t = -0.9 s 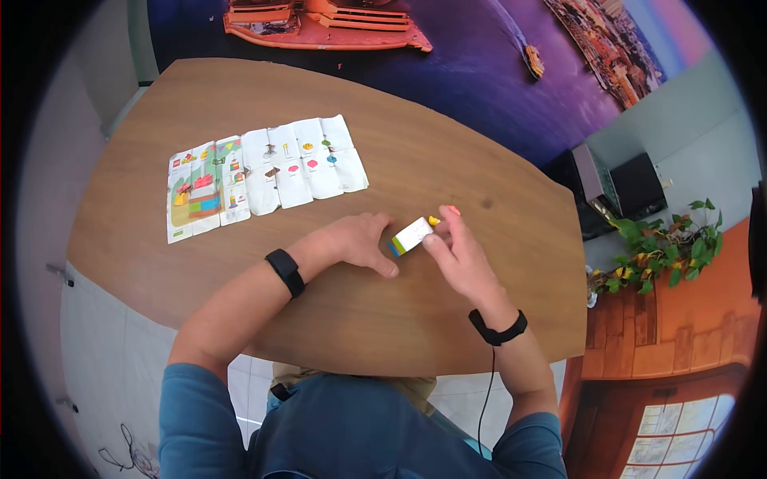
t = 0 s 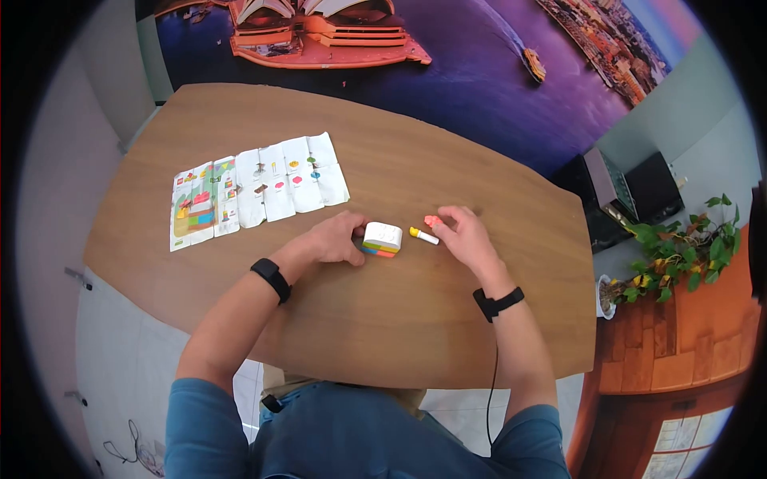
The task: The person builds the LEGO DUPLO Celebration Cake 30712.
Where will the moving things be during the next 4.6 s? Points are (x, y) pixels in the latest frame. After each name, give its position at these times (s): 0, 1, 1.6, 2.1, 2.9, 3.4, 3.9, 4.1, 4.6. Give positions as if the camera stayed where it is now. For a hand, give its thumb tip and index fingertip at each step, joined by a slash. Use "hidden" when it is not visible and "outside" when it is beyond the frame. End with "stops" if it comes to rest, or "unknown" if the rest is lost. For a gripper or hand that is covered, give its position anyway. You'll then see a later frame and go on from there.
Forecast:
pink DUPLO flower piece: (431, 220) (394, 228) (408, 217) (387, 230) (388, 227) stops
white toy candle with yellow flame: (423, 236) (423, 236) (423, 236) (424, 238) (425, 240) (403, 216) stops
left hand: (362, 259)/(367, 227) (371, 255)/(366, 230) (372, 255)/(370, 228) (371, 254)/(368, 230) (365, 254)/(368, 226) (367, 253)/(366, 229) (370, 254)/(367, 229) (372, 255)/(367, 225) (359, 259)/(392, 218)
right hand: (439, 220)/(442, 213) (387, 234)/(389, 221) (402, 223)/(406, 211) (383, 237)/(389, 222) (425, 248)/(424, 235) (393, 218)/(393, 213) (399, 227)/(398, 214) (423, 253)/(426, 232) (410, 266)/(411, 237)

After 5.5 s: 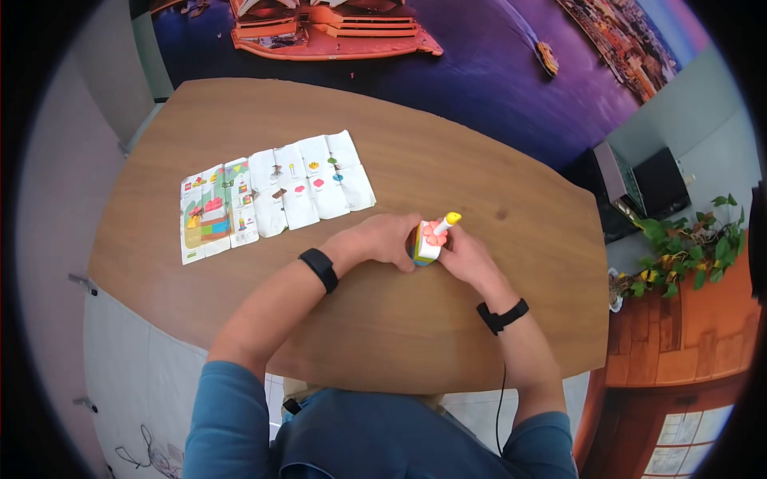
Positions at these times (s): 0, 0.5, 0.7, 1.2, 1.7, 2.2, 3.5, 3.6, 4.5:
white toy candle with yellow flame: (447, 223) (447, 226) (447, 229) (449, 228) (446, 223) (436, 221) (429, 224) (431, 224) (452, 224)
left hand: (409, 267)/(418, 229) (407, 261)/(419, 224) (409, 259)/(416, 232) (411, 258)/(409, 235) (410, 254)/(406, 229) (402, 244)/(406, 228) (400, 261)/(410, 230) stops
right hand: (431, 245)/(440, 224) (440, 260)/(437, 231) (442, 260)/(438, 233) (440, 262)/(432, 235) (437, 265)/(431, 237) (440, 274)/(428, 252) (443, 271)/(437, 261) (442, 270)/(437, 261) (437, 269)/(436, 262)

